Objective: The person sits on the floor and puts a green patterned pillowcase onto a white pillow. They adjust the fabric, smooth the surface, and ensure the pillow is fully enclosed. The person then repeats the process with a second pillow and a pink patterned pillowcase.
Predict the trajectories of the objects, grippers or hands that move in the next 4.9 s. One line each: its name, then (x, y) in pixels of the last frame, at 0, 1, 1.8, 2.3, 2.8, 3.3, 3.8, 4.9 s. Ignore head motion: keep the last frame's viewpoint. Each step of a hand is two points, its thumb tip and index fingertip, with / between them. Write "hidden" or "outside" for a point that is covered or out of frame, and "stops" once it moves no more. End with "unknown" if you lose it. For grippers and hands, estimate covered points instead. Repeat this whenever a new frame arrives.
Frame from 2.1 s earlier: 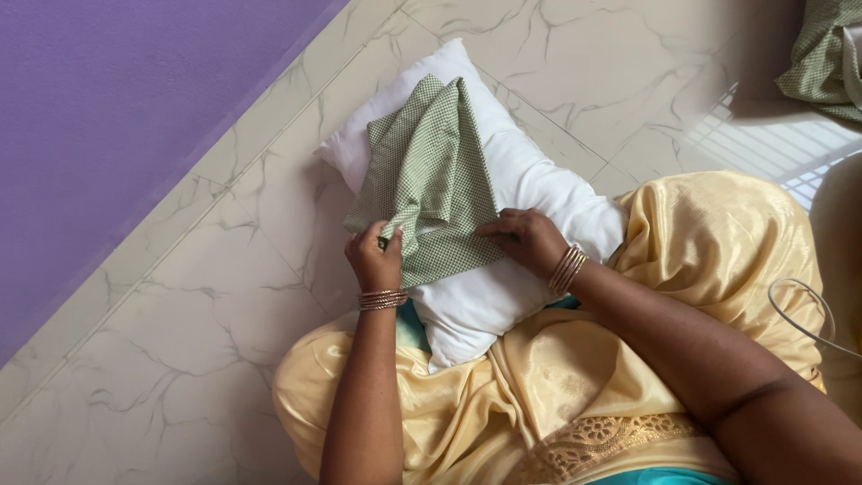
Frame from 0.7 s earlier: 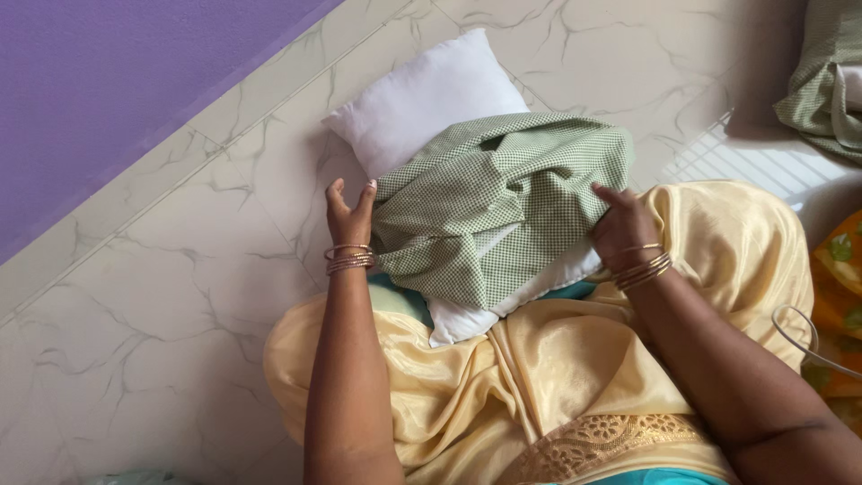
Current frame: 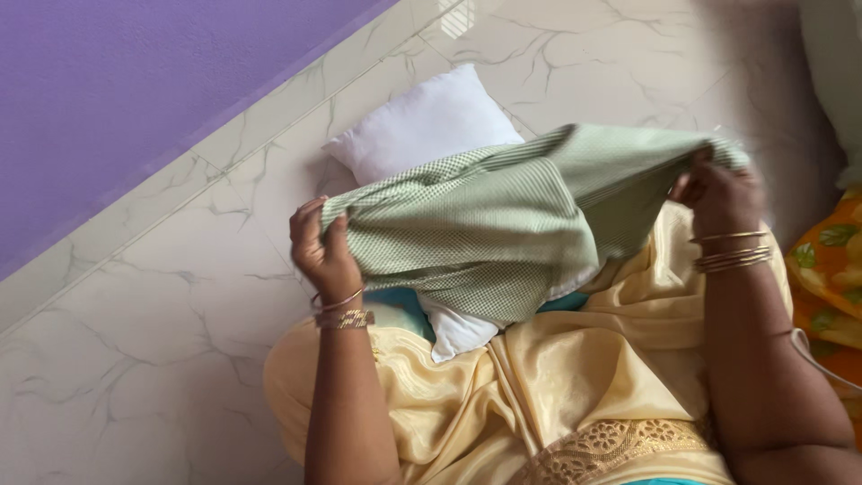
green checked pillowcase: (519, 216) (434, 186) (439, 166) (469, 175) (460, 182) (463, 179) (446, 178) (428, 187)
left hand: (344, 216)/(336, 207) (375, 226)/(317, 207) (449, 261)/(432, 237) (449, 280)/(438, 280) (395, 245)/(383, 248) (342, 233)/(333, 230) (315, 229)/(323, 228) (337, 226)/(347, 227)
right hand: (702, 161)/(698, 154) (511, 23)/outside (580, 134)/(575, 129) (624, 118)/(612, 119) (595, 125)/(588, 140) (619, 128)/(615, 140) (600, 138)/(589, 142) (526, 188)/(525, 153)

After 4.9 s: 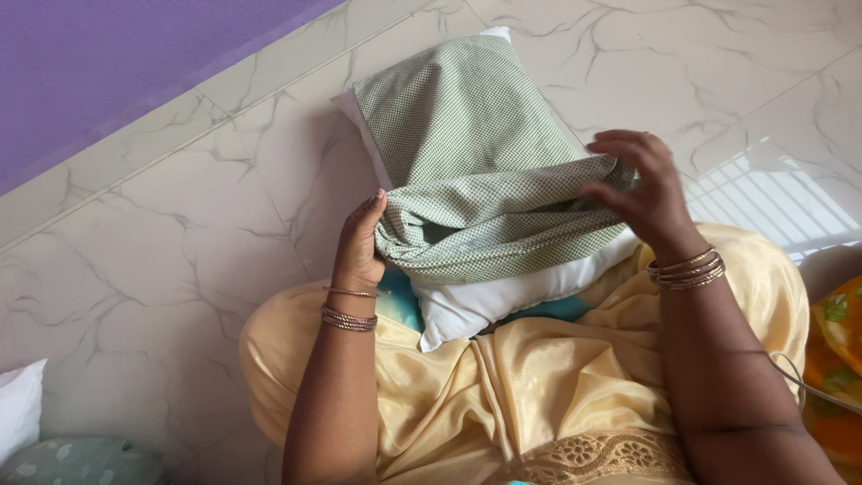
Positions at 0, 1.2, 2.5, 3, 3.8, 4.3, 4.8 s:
green checked pillowcase: (482, 168) (489, 176) (496, 191) (473, 199) (472, 199) (488, 197) (497, 200)
white pillow: (498, 294) (498, 294) (498, 294) (498, 294) (498, 294) (498, 294) (495, 222)
left hand: (379, 194)/(388, 197) (424, 204)/(425, 217) (420, 240)/(401, 208) (372, 213)/(381, 207) (362, 203)/(361, 190) (413, 239)/(393, 208) (410, 228)/(409, 217)
right hand: (588, 187)/(597, 149) (588, 177)/(623, 134) (639, 173)/(619, 163) (584, 204)/(584, 177) (558, 223)/(554, 186) (614, 182)/(604, 159) (596, 193)/(585, 193)

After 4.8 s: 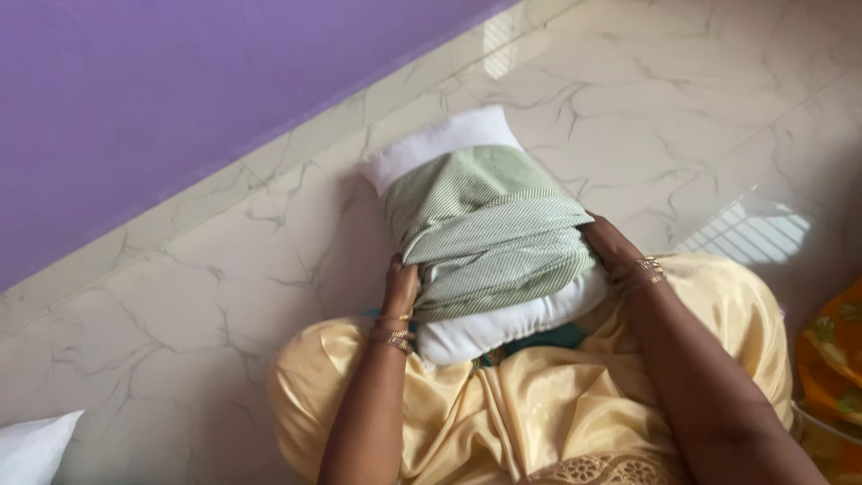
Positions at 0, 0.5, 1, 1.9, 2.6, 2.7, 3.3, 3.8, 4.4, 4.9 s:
green checked pillowcase: (485, 229) (525, 267) (443, 52) (469, 141) (477, 140) (488, 141) (415, 163) (480, 135) (507, 156) (504, 137)
white pillow: (478, 236) (568, 390) (527, 317) (518, 312) (525, 298) (525, 303) (510, 311) (506, 294) (523, 301) (527, 296)
left hand: (409, 259)/(408, 251) (378, 275)/(373, 270) (351, 60)/(350, 29) (416, 195)/(416, 181) (410, 208)/(403, 194) (419, 214)/(412, 200) (388, 205)/(380, 192) (376, 202)/(373, 189) (385, 202)/(378, 192) (406, 207)/(407, 198)
right hand: (571, 217)/(563, 219) (658, 212)/(658, 180) (601, 15)/(609, 25) (543, 184)/(534, 180) (558, 200)/(554, 197) (556, 201)/(552, 199) (533, 202)/(528, 200) (544, 182)/(537, 179) (520, 166)/(535, 168) (542, 156)/(543, 145)

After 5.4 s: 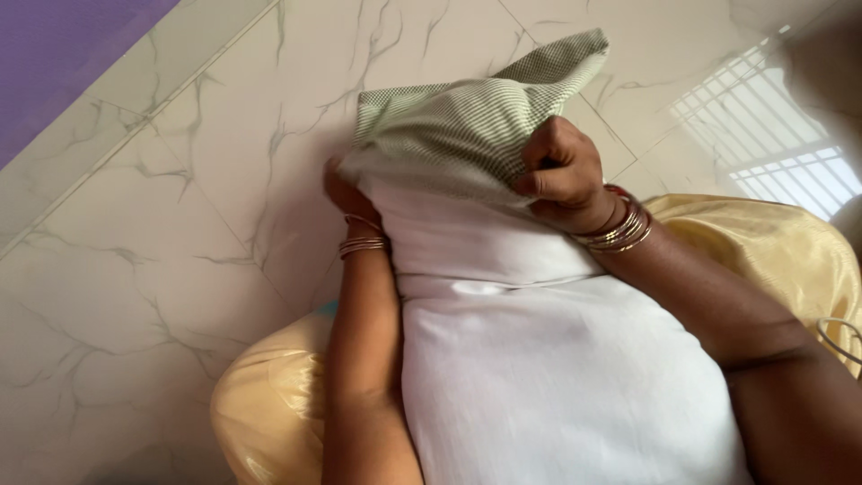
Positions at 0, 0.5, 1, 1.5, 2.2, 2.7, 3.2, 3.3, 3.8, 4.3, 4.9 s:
green checked pillowcase: (465, 128) (439, 118) (431, 75) (388, 135) (498, 105) (481, 105) (433, 187) (420, 192) (342, 163) (344, 72) (376, 131)
white pillow: (539, 330) (524, 305) (522, 284) (531, 298) (501, 312) (456, 301) (474, 339) (461, 341) (378, 338) (522, 275) (494, 306)
left hand: (360, 156)/(354, 144) (366, 211)/(364, 205) (350, 192)/(334, 189) (390, 255)/(378, 239) (440, 185)/(437, 171) (406, 135)/(395, 113) (459, 286)/(447, 265) (435, 302)/(415, 252) (273, 303)/(268, 271) (420, 288)/(413, 264) (389, 232)/(346, 207)
right hand: (506, 188)/(522, 188) (546, 128)/(561, 117) (584, 119)/(551, 119) (566, 152)/(551, 134) (457, 234)/(441, 146) (423, 228)/(407, 165) (409, 217)/(407, 175) (428, 234)/(427, 198) (463, 218)/(451, 225) (479, 205)/(463, 75) (477, 238)/(470, 166)

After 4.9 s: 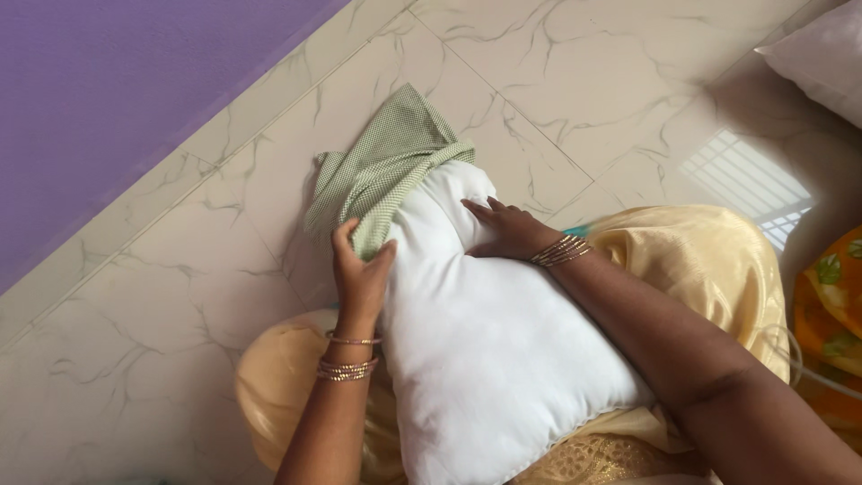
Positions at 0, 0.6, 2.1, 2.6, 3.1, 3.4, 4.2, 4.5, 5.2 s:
green checked pillowcase: (384, 164) (376, 188) (430, 213) (411, 195) (425, 189) (432, 188) (481, 165) (479, 163) (443, 179)
white pillow: (485, 317) (499, 322) (502, 335) (487, 316) (498, 310) (503, 311) (506, 292) (496, 288) (476, 324)
left hand: (392, 244)/(358, 226) (449, 165)/(440, 157) (519, 285)/(499, 235) (358, 290)/(342, 279) (374, 300)/(362, 292) (423, 279)/(384, 252) (372, 280)/(356, 265) (429, 231)/(410, 210) (421, 281)/(410, 283)
right hand: (469, 259)/(462, 200) (462, 269)/(453, 212) (488, 256)/(477, 230) (544, 201)/(542, 198) (594, 242)/(549, 230) (577, 251)/(549, 229) (442, 274)/(428, 249) (432, 300)/(416, 276) (427, 283)/(430, 258)

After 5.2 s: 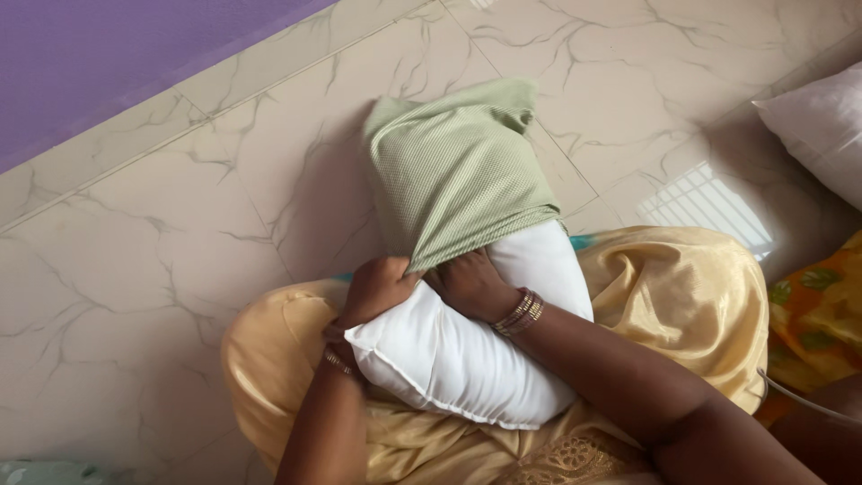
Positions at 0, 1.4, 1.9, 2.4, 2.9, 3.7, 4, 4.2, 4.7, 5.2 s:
green checked pillowcase: (458, 172) (421, 155) (463, 143) (468, 152) (478, 150) (511, 148) (509, 151) (504, 162) (496, 159) (478, 165)
white pillow: (471, 323) (461, 270) (432, 270) (389, 278) (374, 270) (508, 258) (517, 268) (494, 296) (509, 272) (514, 280)
left hand: (422, 273)/(409, 275) (368, 274)/(361, 282) (546, 295)/(513, 217) (500, 254)/(470, 201) (494, 242)/(471, 196) (443, 243)/(427, 231) (455, 249)/(436, 257) (410, 219)/(405, 213) (403, 229)/(416, 226) (390, 236)/(401, 228)
right hand: (427, 275)/(431, 251) (510, 181)/(503, 187) (509, 201)/(503, 202) (462, 279)/(480, 281) (469, 272)/(474, 269) (586, 178)/(584, 161) (585, 180)/(595, 173) (506, 272)/(509, 263) (589, 207)/(585, 188) (468, 371)/(422, 324)

